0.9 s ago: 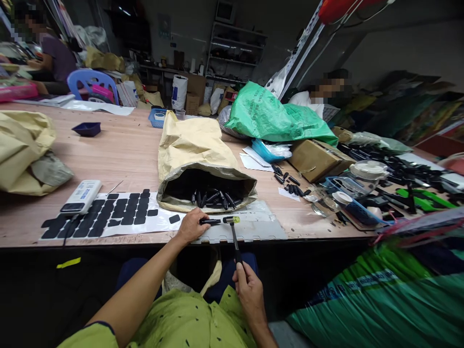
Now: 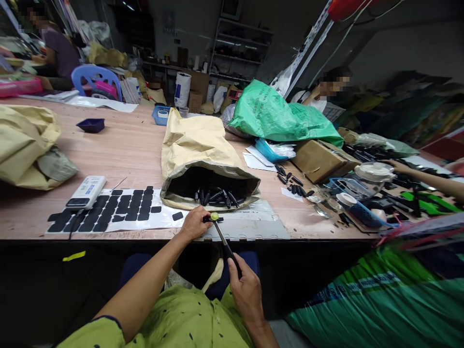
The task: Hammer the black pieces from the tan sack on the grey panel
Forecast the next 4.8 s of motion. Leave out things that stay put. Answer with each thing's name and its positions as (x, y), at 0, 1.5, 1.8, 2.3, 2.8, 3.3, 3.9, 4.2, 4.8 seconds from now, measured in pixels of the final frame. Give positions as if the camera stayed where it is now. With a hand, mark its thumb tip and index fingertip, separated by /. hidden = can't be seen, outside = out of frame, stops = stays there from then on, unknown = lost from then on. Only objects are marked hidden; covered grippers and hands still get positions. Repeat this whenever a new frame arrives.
small mallet with yellow tip: (227, 247) (246, 251) (246, 251) (246, 251) (246, 251) (242, 250) (233, 247) (229, 248) (247, 253)
black plastic piece: hidden hidden hidden (195, 196) (211, 221) stops
left hand: (211, 223)/(213, 220) (206, 258)/(209, 255) (206, 218)/(203, 214) (197, 198)/(192, 200) (208, 223)/(208, 219) stops
right hand: (231, 260)/(230, 253) (247, 257)/(238, 261) (247, 257)/(238, 261) (247, 257)/(238, 260) (247, 257)/(238, 261) (241, 261)/(236, 263) (236, 261)/(235, 256) (232, 261)/(231, 254) (248, 258)/(237, 262)

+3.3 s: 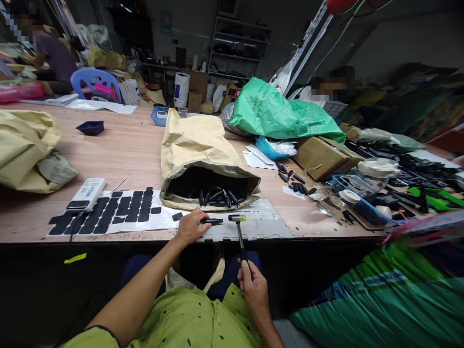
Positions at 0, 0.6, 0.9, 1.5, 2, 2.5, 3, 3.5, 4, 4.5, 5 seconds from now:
small mallet with yellow tip: (242, 249) (234, 247) (229, 248) (247, 253) (246, 251) (246, 251) (246, 251) (246, 251) (240, 251) (234, 245) (226, 249)
black plastic piece: (212, 221) (210, 221) (210, 220) (212, 220) (214, 249) hidden hidden hidden hidden hidden hidden
black plastic piece: hidden hidden hidden (201, 197) (201, 197) (201, 197) (202, 195) (209, 219) stops
left hand: (209, 224)/(209, 220) (209, 223)/(210, 220) (208, 224)/(210, 219) (208, 225)/(209, 220) (212, 250)/(209, 247) (210, 224)/(206, 222) (203, 198)/(199, 200) (207, 222)/(206, 219) stops
right hand: (242, 261)/(237, 263) (236, 261)/(235, 255) (232, 261)/(231, 254) (249, 258)/(238, 261) (248, 256)/(237, 261) (249, 256)/(237, 261) (249, 255)/(237, 261) (249, 256)/(238, 261) (238, 262)/(235, 265) (234, 259)/(234, 253) (229, 261)/(228, 254)

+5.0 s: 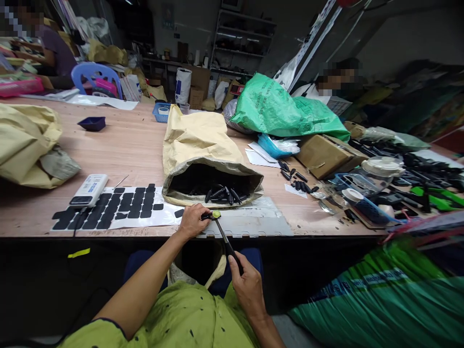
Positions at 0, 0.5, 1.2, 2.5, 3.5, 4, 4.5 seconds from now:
small mallet with yellow tip: (228, 246) (244, 248) (243, 248) (242, 248) (235, 243) (229, 246) (246, 248)
black plastic piece: (210, 216) (212, 216) (218, 251) hidden hidden hidden hidden
left hand: (209, 218)/(211, 215) (210, 217)/(211, 216) (216, 250)/(214, 249) (211, 219)/(210, 215) (211, 220)/(211, 216) (211, 220)/(211, 216) (211, 215)/(211, 218)
right hand: (231, 258)/(230, 250) (246, 256)/(238, 258) (245, 256)/(237, 259) (244, 255)/(236, 259) (237, 257)/(236, 250) (232, 258)/(231, 251) (250, 255)/(240, 257)

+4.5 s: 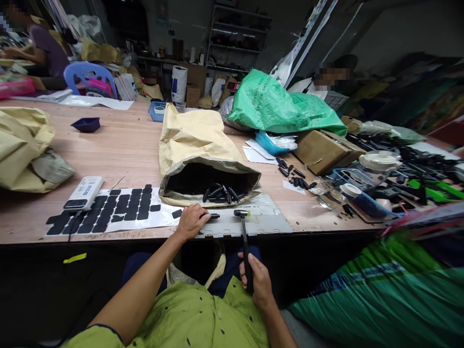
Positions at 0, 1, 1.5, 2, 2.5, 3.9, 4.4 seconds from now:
small mallet with yellow tip: (245, 246) (245, 246) (244, 245) (239, 244) (231, 243) (241, 243) (241, 242)
black plastic piece: hidden (205, 194) (208, 204) (211, 216) (209, 215) (212, 251) hidden
left hand: (209, 214)/(209, 217) (206, 198)/(205, 197) (206, 209)/(205, 207) (209, 219)/(210, 214) (209, 219)/(211, 214) (210, 253)/(210, 249) (206, 211)/(207, 208)
right hand: (249, 254)/(239, 255) (249, 252)/(239, 255) (249, 253)/(239, 255) (240, 258)/(235, 263) (235, 256)/(234, 250) (245, 252)/(236, 256) (245, 251)/(236, 256)

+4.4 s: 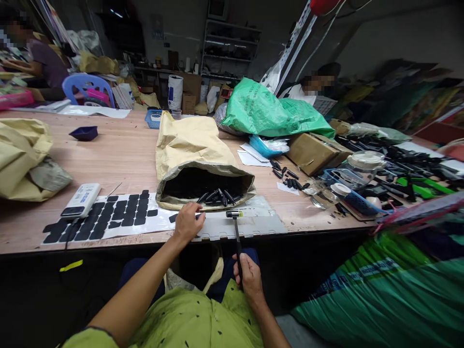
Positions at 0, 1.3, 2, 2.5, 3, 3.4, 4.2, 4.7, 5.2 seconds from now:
black plastic piece: (203, 197) (205, 220) (205, 221) (206, 218) (208, 228) hidden hidden hidden hidden
black plastic piece: hidden hidden hidden hidden hidden hidden (178, 195) (206, 220) (206, 220)
left hand: (203, 215)/(203, 211) (205, 224)/(206, 219) (205, 224)/(205, 220) (203, 217)/(204, 223) (205, 225)/(205, 231) (199, 233)/(200, 226) (179, 197)/(177, 194) (206, 222)/(206, 218) (205, 222)/(206, 218)
right hand: (241, 254)/(233, 259) (233, 259)/(232, 253) (237, 257)/(233, 264) (247, 252)/(238, 257) stops

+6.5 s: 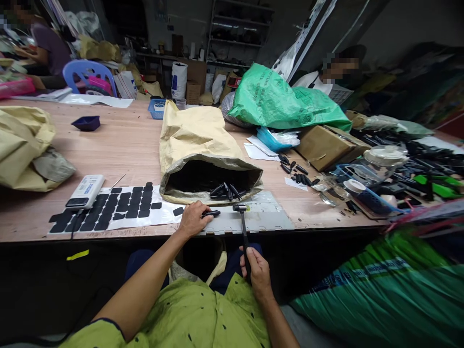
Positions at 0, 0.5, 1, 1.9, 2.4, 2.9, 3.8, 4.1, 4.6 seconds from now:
black plastic piece: hidden hidden hidden (215, 191) (213, 213) (213, 212) (213, 213) (214, 213) (214, 219)
left hand: (211, 216)/(211, 212) (210, 209)/(207, 219) (211, 261)/(211, 257) (213, 196)/(213, 193) (210, 216)/(212, 212) (210, 216)/(211, 212) (210, 216)/(211, 212) (212, 214)/(212, 215) (213, 217)/(211, 222)
right hand: (248, 248)/(240, 249) (248, 248)/(240, 250) (247, 247)/(239, 250) (247, 247)/(239, 250) (242, 249)/(238, 249) (236, 253)/(233, 246) (240, 250)/(236, 250) (248, 249)/(241, 250) (247, 249)/(239, 250)

